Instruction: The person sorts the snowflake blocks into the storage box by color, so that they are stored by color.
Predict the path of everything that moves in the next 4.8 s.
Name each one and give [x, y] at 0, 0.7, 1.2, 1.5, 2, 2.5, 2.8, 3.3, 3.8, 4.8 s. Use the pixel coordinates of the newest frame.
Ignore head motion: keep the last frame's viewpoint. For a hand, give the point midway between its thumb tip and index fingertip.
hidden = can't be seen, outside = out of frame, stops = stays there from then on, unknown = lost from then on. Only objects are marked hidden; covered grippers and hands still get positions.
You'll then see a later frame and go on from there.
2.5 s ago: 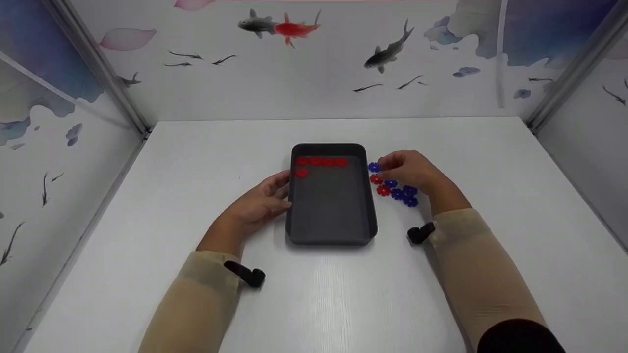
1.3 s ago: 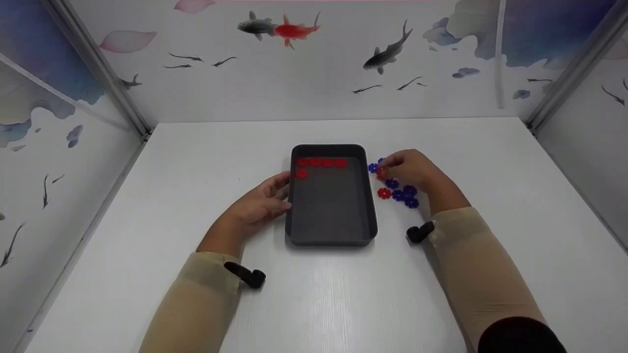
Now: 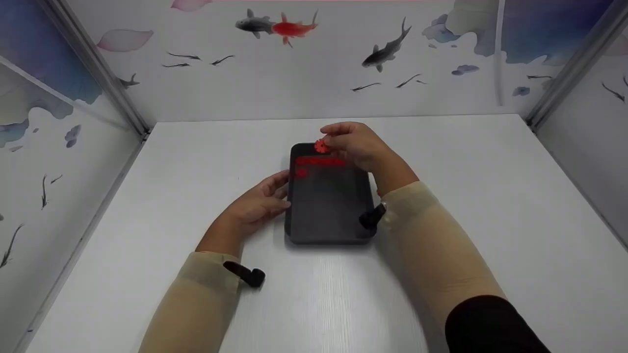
red snowflake block: [321, 146] [314, 166] [314, 171] stops
red snowflake block: [382, 191] [382, 191] [382, 191] [382, 191] [382, 191] [382, 191] [382, 191] [382, 191] [383, 191] [372, 174]
right hand: [327, 139] [321, 158] [322, 162] [320, 157] [326, 141] [373, 153] [382, 165] [385, 183] [385, 190] [378, 171]

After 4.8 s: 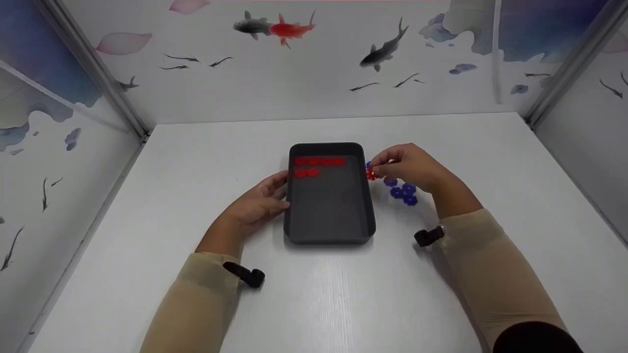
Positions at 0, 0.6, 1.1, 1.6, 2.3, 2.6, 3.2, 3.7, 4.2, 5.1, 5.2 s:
red snowflake block: [371, 174] [335, 148] [321, 155] [322, 165] [325, 171] stops
right hand: [376, 170] [343, 144] [327, 149] [329, 157] [330, 157] [331, 145] [374, 135] [386, 146] [387, 157] [390, 160] [392, 159]

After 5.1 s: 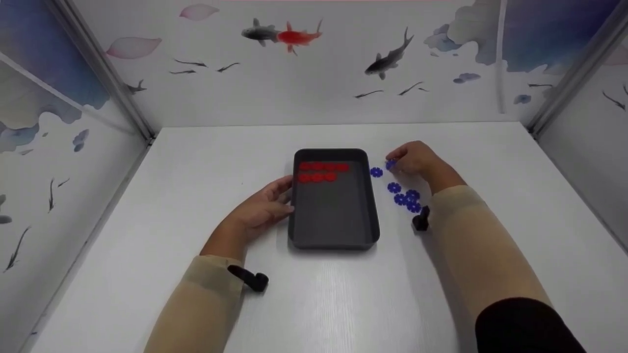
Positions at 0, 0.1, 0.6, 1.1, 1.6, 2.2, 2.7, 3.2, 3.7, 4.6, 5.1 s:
blue snowflake block: [391, 165] [392, 165] [371, 148] [323, 153] [304, 165] [303, 190] [303, 196] stops
right hand: [394, 166] [396, 166] [378, 145] [329, 147] [310, 158] [309, 183] [311, 184] [330, 145] [373, 147] [380, 170] [383, 173]

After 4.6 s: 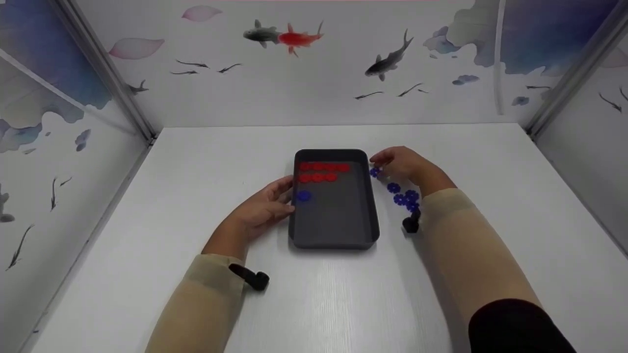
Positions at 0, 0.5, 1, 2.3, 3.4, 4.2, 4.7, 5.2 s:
blue snowflake block: [375, 172] [379, 171] [381, 159] [318, 164] [317, 195] stops
right hand: [380, 170] [383, 173] [387, 156] [322, 157] [325, 183] [359, 164] [403, 171] [415, 184]

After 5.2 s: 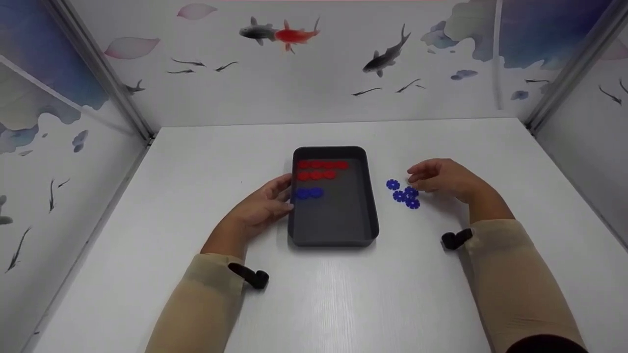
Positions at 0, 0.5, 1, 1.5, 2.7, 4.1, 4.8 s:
blue snowflake block: [411, 192] [410, 191] [416, 187] [413, 183] [330, 175] [330, 192] [330, 192]
right hand: [414, 181] [416, 188] [418, 187] [418, 181] [334, 170] [330, 182] [353, 161]

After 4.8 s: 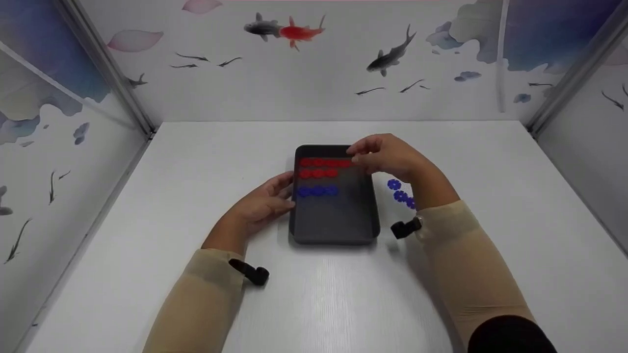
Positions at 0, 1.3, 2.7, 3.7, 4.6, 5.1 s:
blue snowflake block: [394, 184] [393, 184] [370, 167] [340, 186] [346, 190] [346, 190]
right hand: [356, 160] [395, 185] [377, 165] [340, 178] [342, 172] [371, 171]

